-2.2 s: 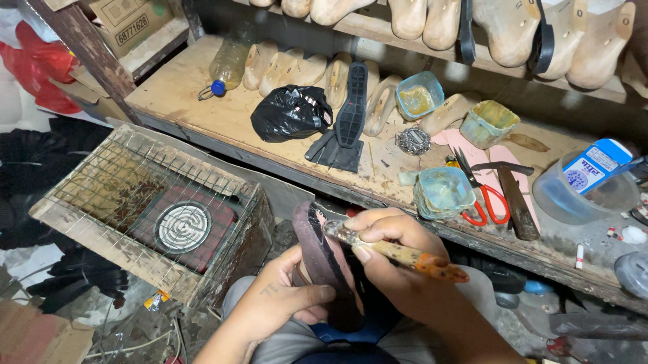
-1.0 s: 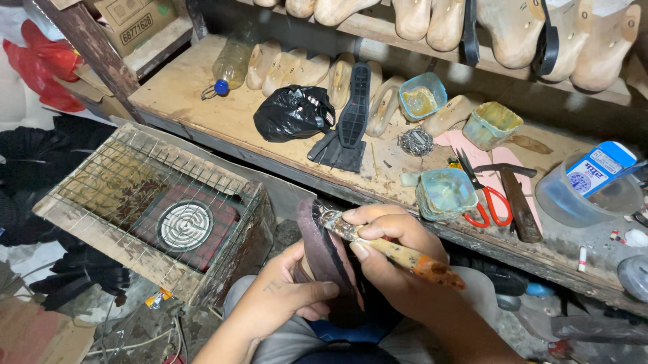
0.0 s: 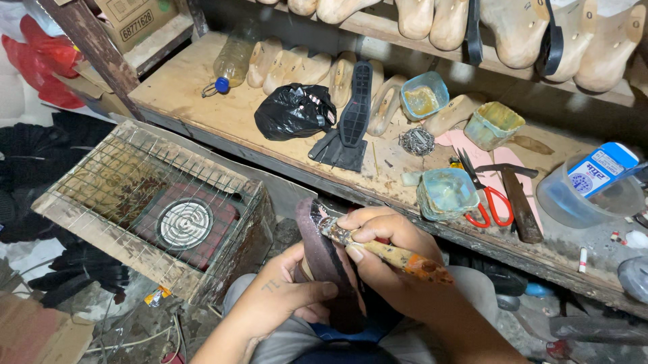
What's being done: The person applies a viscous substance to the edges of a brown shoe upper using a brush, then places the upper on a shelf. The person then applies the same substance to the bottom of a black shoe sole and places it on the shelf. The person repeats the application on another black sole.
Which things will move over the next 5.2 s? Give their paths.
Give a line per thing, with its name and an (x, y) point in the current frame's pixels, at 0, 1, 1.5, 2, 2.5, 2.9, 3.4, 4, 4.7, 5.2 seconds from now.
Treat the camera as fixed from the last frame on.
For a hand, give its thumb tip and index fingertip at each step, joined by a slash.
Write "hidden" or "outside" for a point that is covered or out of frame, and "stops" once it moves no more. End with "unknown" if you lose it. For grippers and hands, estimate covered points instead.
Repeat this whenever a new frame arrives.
brown shoe upper on a last: (328, 260) (325, 257) (322, 256) (320, 255) (319, 256) (297, 238) (253, 241) (247, 229) (313, 208) (404, 2)
orange-handled glue brush: (387, 253) (392, 257) (397, 255) (393, 258) (394, 240) (386, 256) (507, 199) (483, 216) (494, 211) (494, 211)
left hand: (331, 289)/(336, 253) (324, 274)/(329, 248) (320, 270)/(325, 248) (316, 267)/(320, 243) (309, 273)/(317, 246) (274, 251)/(296, 239) (214, 250)/(247, 237) (189, 235)/(238, 209) (263, 200)/(303, 193) (281, 218)/(300, 210)
right hand: (355, 250)/(362, 236) (366, 258)/(366, 247) (366, 256)/(370, 247) (361, 261)/(366, 252) (363, 253)/(368, 242) (362, 263)/(356, 249) (474, 201)/(476, 196) (476, 212)/(496, 203) (366, 274)/(347, 224) (393, 43)/(399, 31)

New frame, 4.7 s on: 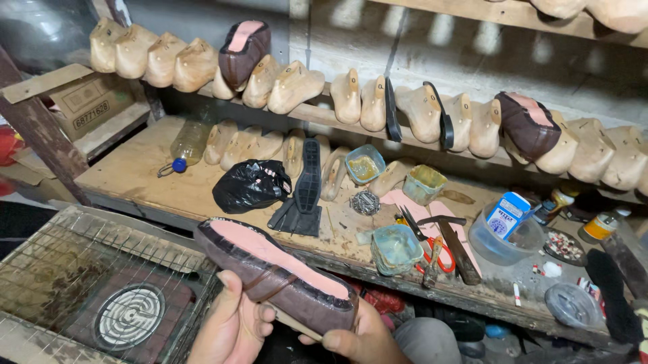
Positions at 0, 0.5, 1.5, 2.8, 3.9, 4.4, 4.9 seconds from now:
brown shoe upper on a last: (275, 275) (336, 100) (323, 90) stops
orange-handled glue brush: (432, 263) (432, 263) (432, 263) (432, 263) (432, 254) (439, 228) (396, 233)
black rubber shoe sole: (443, 117) (443, 117) (443, 117) (442, 117) (321, 258) (316, 268) (293, 283)
left hand: (225, 273)/(265, 261) (243, 290)/(262, 279) (280, 288)/(279, 280) (314, 250)/(308, 231) (323, 270)/(341, 267) (297, 269)/(328, 268) (274, 275)/(307, 248)
right hand: (331, 334)/(310, 286) (331, 128)/(335, 118) (360, 257)/(353, 262) (428, 146)/(454, 131) (421, 258)/(445, 251) (426, 233)/(427, 229) (384, 244)/(390, 233)

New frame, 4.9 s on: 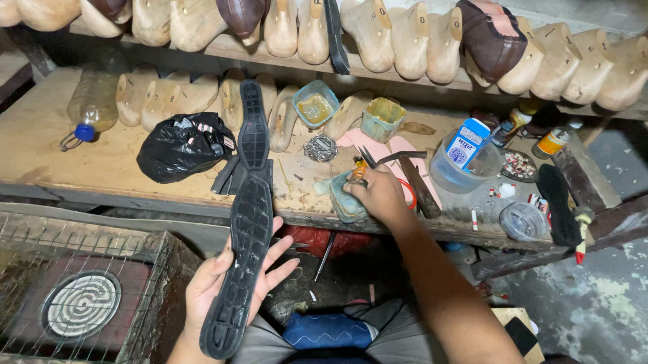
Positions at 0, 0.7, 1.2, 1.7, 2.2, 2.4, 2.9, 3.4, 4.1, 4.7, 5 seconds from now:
orange-handled glue brush: (357, 177) (391, 194) (360, 258) (349, 280) (356, 287) (336, 293) (338, 316) (327, 284) (317, 294) (321, 263) (410, 167)
black rubber shoe sole: (243, 261) (244, 230) (279, 222) (275, 212) (267, 189) (262, 175) (258, 169) (284, 179) (273, 175) (277, 192) (204, 243)
left hand: (224, 251)/(260, 213) (229, 232)/(250, 178) (267, 231)/(290, 167) (261, 221)/(280, 154) (250, 204)/(267, 134) (249, 191)/(255, 121) (244, 187)/(253, 114) (265, 194)/(285, 123) (254, 188)/(273, 121) (246, 177)/(267, 134) (174, 240)/(211, 165)
right hand: (346, 190)/(352, 178) (378, 199)/(378, 189) (333, 266)/(335, 249) (323, 288)/(320, 271) (322, 296)/(316, 274) (302, 292)/(301, 286) (299, 316)/(299, 299) (310, 296)/(300, 271) (296, 301)/(289, 279) (301, 264)/(299, 244) (387, 170)/(392, 164)

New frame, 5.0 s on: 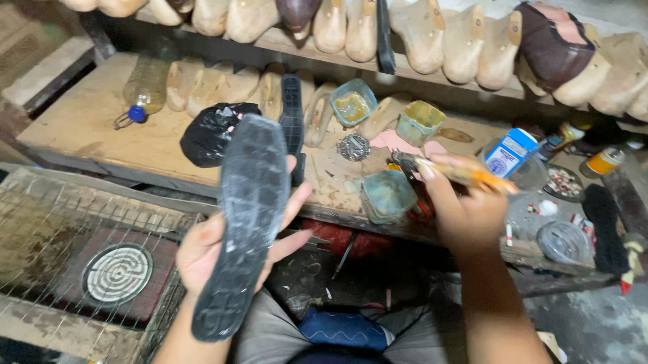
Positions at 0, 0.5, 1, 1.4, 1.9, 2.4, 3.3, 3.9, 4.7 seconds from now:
orange-handled glue brush: (453, 173) (398, 187) (424, 199) (385, 246) (360, 316) (377, 258) (415, 222) (403, 211) (387, 223)
black rubber shoe sole: (243, 226) (234, 262) (262, 247) (283, 252) (280, 243) (284, 255) (284, 274) (288, 278) (294, 276)
left hand: (218, 221)/(255, 152) (205, 219)/(254, 181) (253, 223)/(272, 159) (275, 227)/(295, 161) (272, 221)/(287, 153) (278, 232)/(297, 168) (272, 251)/(314, 194) (276, 260)/(322, 206) (287, 273)/(318, 209)
right hand: (426, 174)/(431, 168) (387, 195)/(396, 189) (415, 199)/(410, 194) (359, 251)/(363, 229) (327, 302)/(332, 290) (348, 255)/(351, 241) (386, 223)/(388, 207) (370, 218)/(377, 205) (359, 227)/(374, 213)

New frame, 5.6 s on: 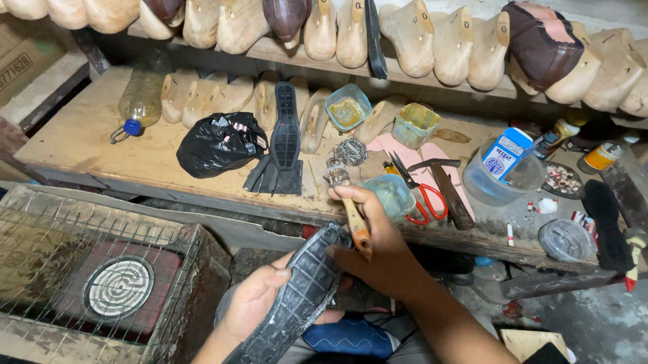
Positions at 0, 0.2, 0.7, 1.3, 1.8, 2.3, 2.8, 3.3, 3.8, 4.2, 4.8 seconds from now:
orange-handled glue brush: (350, 210) (386, 191) (359, 224) (392, 188) (418, 189) (408, 237) (379, 255) (392, 251) (384, 264) (400, 237) (405, 230)
black rubber shoe sole: (292, 298) (313, 267) (256, 245) (255, 289) (241, 272) (275, 274) (277, 275) (277, 276) (278, 274) (274, 280) (273, 284)
left hand: (280, 269)/(327, 251) (243, 247)/(308, 266) (181, 239)/(238, 203) (191, 253)/(255, 248) (160, 254)/(268, 224) (200, 257)/(298, 236) (200, 256)/(299, 233) (200, 258)/(300, 235) (214, 249)/(299, 228) (213, 267)/(297, 232) (211, 270)/(300, 239)
right hand: (331, 251)/(341, 190) (359, 225)/(377, 175) (331, 258)/(354, 203) (378, 196)/(383, 185) (404, 190)/(421, 178) (386, 247)/(384, 234) (355, 260)/(355, 243) (358, 249)/(358, 237) (348, 271)/(346, 256) (369, 233)/(375, 220) (380, 237)/(382, 222)

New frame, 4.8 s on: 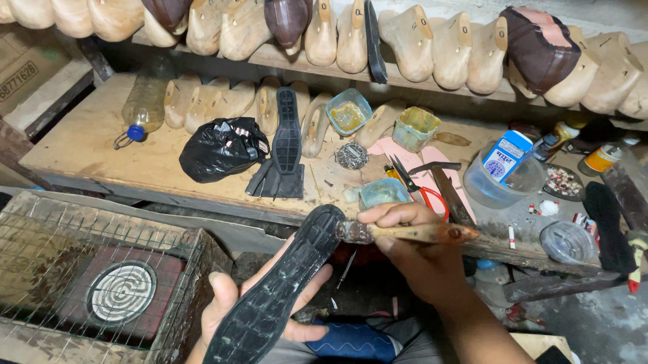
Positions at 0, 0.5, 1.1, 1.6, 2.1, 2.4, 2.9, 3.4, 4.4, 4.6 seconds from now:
orange-handled glue brush: (407, 233) (414, 227) (383, 251) (352, 267) (360, 284) (413, 173) (389, 187) (404, 218) (346, 314) (348, 275)
black rubber shoe sole: (275, 287) (276, 291) (280, 273) (280, 249) (274, 239) (249, 255) (254, 255) (279, 238) (273, 220) (288, 225)
left hand: (215, 274)/(302, 242) (216, 281)/(301, 248) (220, 245)/(299, 221) (201, 221)/(294, 199) (190, 210)/(288, 188) (173, 229)/(267, 205) (175, 235)/(272, 214) (208, 220)/(291, 196) (195, 209)/(284, 177) (210, 207)/(301, 183)
right hand: (381, 240)/(384, 225) (386, 229)/(390, 219) (353, 251)/(361, 232) (332, 278)/(324, 258) (330, 291)/(333, 272) (397, 179)/(402, 174) (377, 200)/(383, 193) (387, 226)/(383, 219) (320, 329)/(319, 313) (312, 284)/(310, 261)

